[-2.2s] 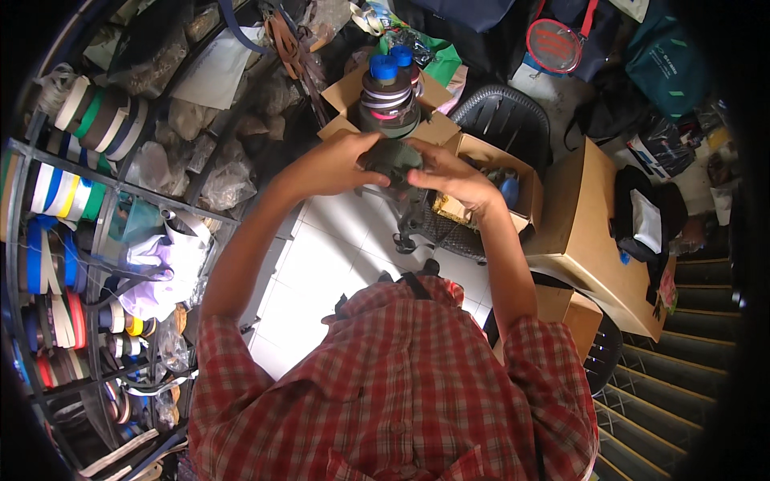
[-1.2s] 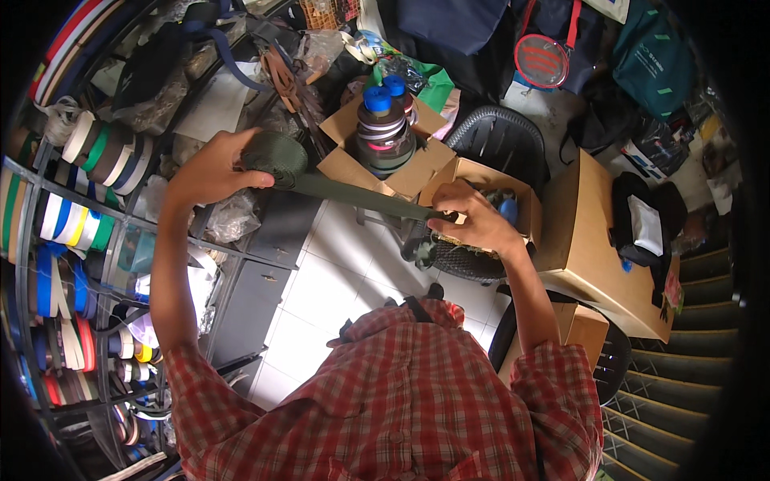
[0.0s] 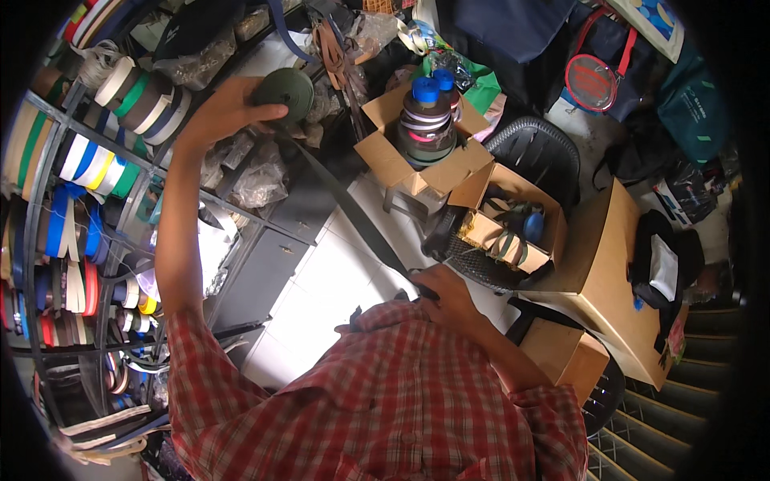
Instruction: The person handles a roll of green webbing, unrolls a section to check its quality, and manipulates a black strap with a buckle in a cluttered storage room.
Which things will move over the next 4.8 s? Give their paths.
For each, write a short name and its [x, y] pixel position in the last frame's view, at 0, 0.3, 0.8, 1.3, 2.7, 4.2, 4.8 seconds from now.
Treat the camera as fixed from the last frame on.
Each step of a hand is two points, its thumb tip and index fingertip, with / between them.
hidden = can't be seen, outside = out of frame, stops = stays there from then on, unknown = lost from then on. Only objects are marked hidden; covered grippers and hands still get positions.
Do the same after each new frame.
roll of dark green webbing: [284, 95] [299, 93] [286, 61] [390, 145] [454, 187] [612, 236] [600, 231]
left hand: [284, 110]/[285, 95] [302, 105]/[299, 97] [292, 74]/[288, 79] [396, 163]/[381, 149] [449, 209]/[414, 165] [600, 236]/[594, 235] [591, 233]/[589, 225]
right hand: [423, 297]/[414, 280] [411, 309]/[412, 294] [427, 288]/[434, 288] [431, 250]/[434, 226] [474, 158]/[444, 166] [622, 224]/[605, 228] [616, 229]/[598, 224]

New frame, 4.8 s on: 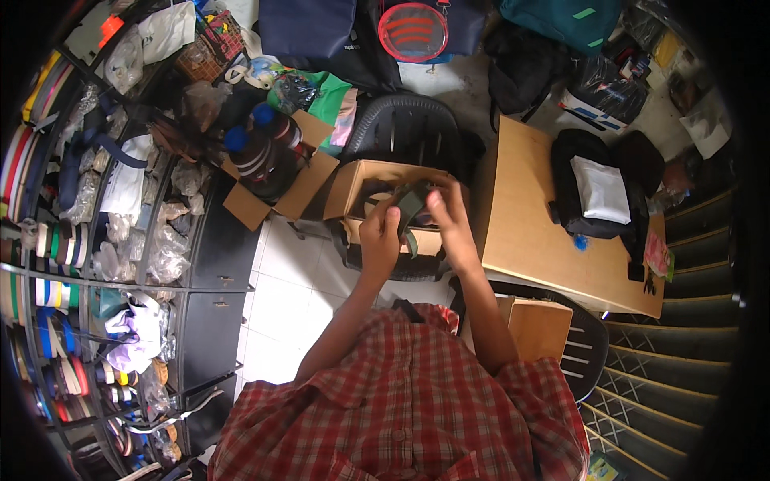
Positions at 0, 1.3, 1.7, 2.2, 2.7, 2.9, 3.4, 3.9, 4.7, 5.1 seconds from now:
roll of dark green webbing: [416, 201] [428, 209] [418, 223] [411, 225] [421, 224] [444, 214] [514, 169] [518, 166] [350, 155] [339, 143]
left hand: [398, 210]/[403, 200] [408, 219]/[412, 204] [400, 219]/[409, 232] [398, 223]/[405, 229] [403, 233]/[400, 225] [397, 244]/[396, 232] [347, 261]/[360, 252] [272, 283]/[277, 278] [199, 340]/[202, 336] [189, 356]/[189, 351]
right hand: [426, 192]/[420, 192] [445, 193]/[427, 207] [421, 217]/[421, 204] [413, 214]/[414, 203] [419, 210]/[427, 209] [435, 203]/[446, 201] [512, 156]/[515, 157] [522, 148]/[525, 155] [409, 104]/[415, 118] [436, 78]/[451, 91]

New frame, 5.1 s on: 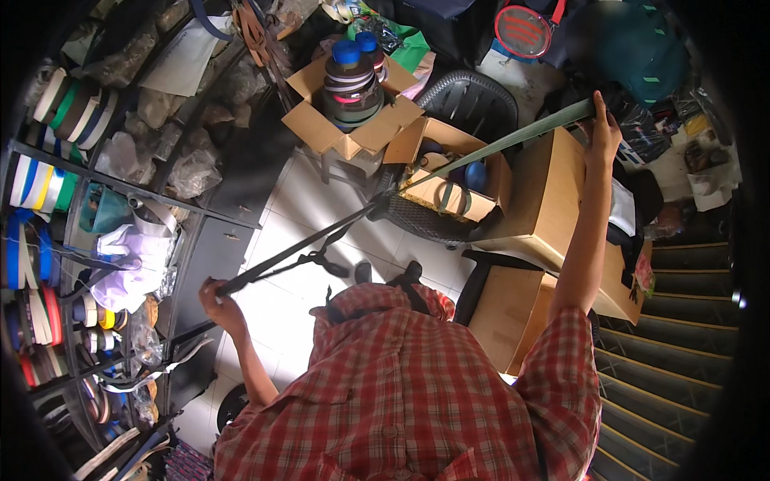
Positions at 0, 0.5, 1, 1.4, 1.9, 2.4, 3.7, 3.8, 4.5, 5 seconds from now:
roll of dark green webbing: [585, 111] [579, 140] [527, 140] [512, 144] [473, 141] [475, 148] [455, 168] [457, 170] [472, 174] [475, 188]
left hand: [219, 288]/[221, 282] [265, 312]/[257, 289] [498, 162]/[494, 160] [490, 164]/[484, 155] [461, 153]/[456, 128] [453, 157]/[447, 166] [439, 173]/[441, 156] [444, 178]/[445, 160] [452, 187]/[459, 171] [447, 189]/[450, 172]
right hand: [595, 94]/[591, 103] [591, 126]/[582, 132] [542, 111]/[530, 117] [537, 118]/[515, 131] [496, 122]/[470, 133] [475, 141]/[476, 143] [476, 161]/[454, 155] [481, 161]/[454, 155] [470, 179]/[470, 158] [506, 181]/[471, 169]

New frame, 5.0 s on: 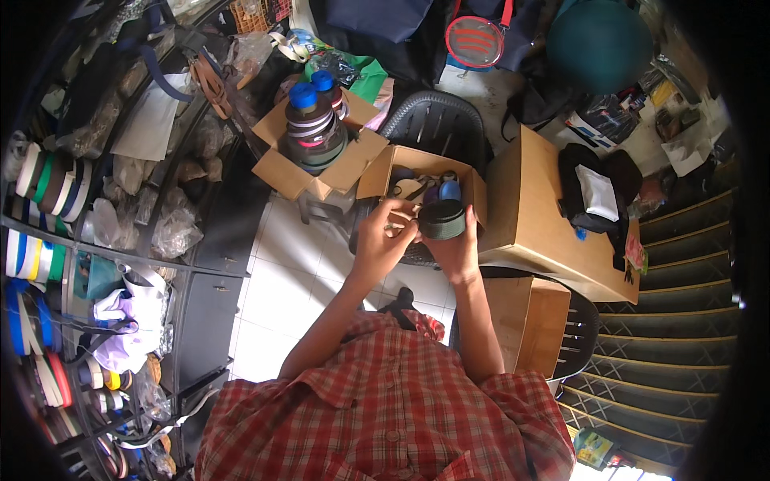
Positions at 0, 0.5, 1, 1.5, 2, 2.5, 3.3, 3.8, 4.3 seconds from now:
roll of dark green webbing: [442, 219] [445, 207] [509, 203] [523, 200] [518, 193] [523, 202] [496, 170] [486, 146] [492, 135]
left hand: [414, 225]/[414, 208] [426, 215]/[420, 195] [493, 218]/[489, 213] [506, 201]/[503, 188] [508, 200]/[505, 181] [513, 201]/[507, 202] [496, 180]/[493, 165] [474, 155]/[481, 141] [467, 138]/[465, 133]
right hand: [471, 207]/[435, 200] [450, 215]/[453, 206] [525, 205]/[510, 190] [542, 200]/[519, 190] [526, 197]/[520, 185] [531, 199]/[513, 197] [513, 161]/[486, 160] [506, 136]/[480, 136] [494, 138]/[493, 125]

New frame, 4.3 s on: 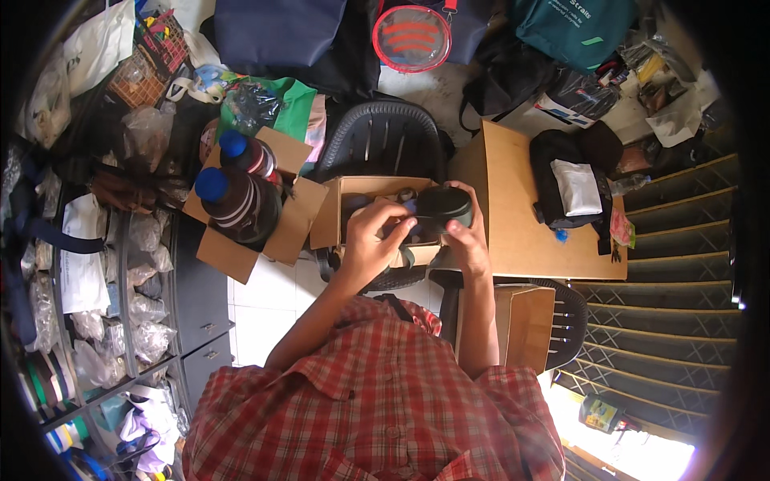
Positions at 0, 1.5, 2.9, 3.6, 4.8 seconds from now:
roll of dark green webbing: [443, 210] [424, 193] [511, 218] [503, 205] [517, 219]
left hand: [410, 223]/[406, 214] [403, 206]/[397, 199] [489, 225]/[488, 218] [479, 222]/[483, 213] [482, 244]/[489, 242]
right hand: [444, 225]/[445, 185] [415, 205]/[427, 180] [531, 218]/[495, 200] [503, 211]/[498, 192] [520, 219]/[515, 207]

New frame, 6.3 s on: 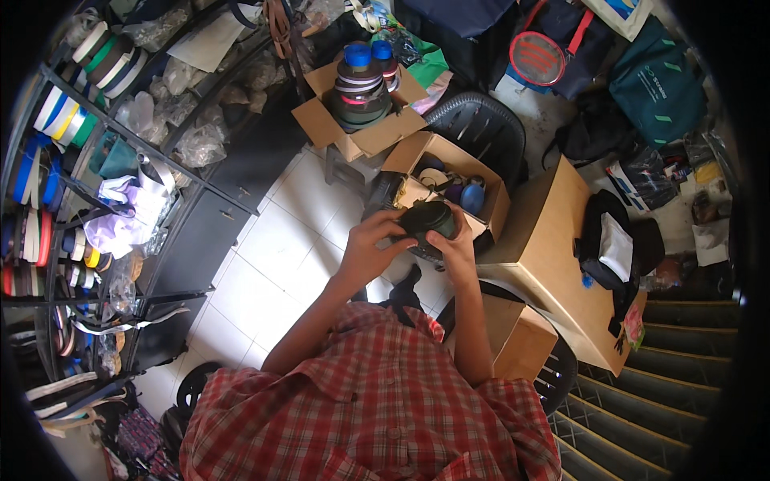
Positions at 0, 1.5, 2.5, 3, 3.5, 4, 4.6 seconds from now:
roll of dark green webbing: [428, 224] [428, 235] [482, 222] [458, 220] [453, 221] [442, 219] [420, 215]
left hand: [412, 244]/[401, 236] [394, 238]/[409, 211] [374, 241]/[386, 232] [368, 191]/[367, 196] [394, 193]/[403, 201] [416, 211]/[419, 197] [390, 204]/[400, 196]
right hand: [422, 235]/[437, 205] [418, 242]/[430, 216] [502, 227]/[488, 197] [473, 227]/[460, 202] [486, 220]/[450, 201] [468, 224]/[442, 203] [437, 215]/[429, 212]

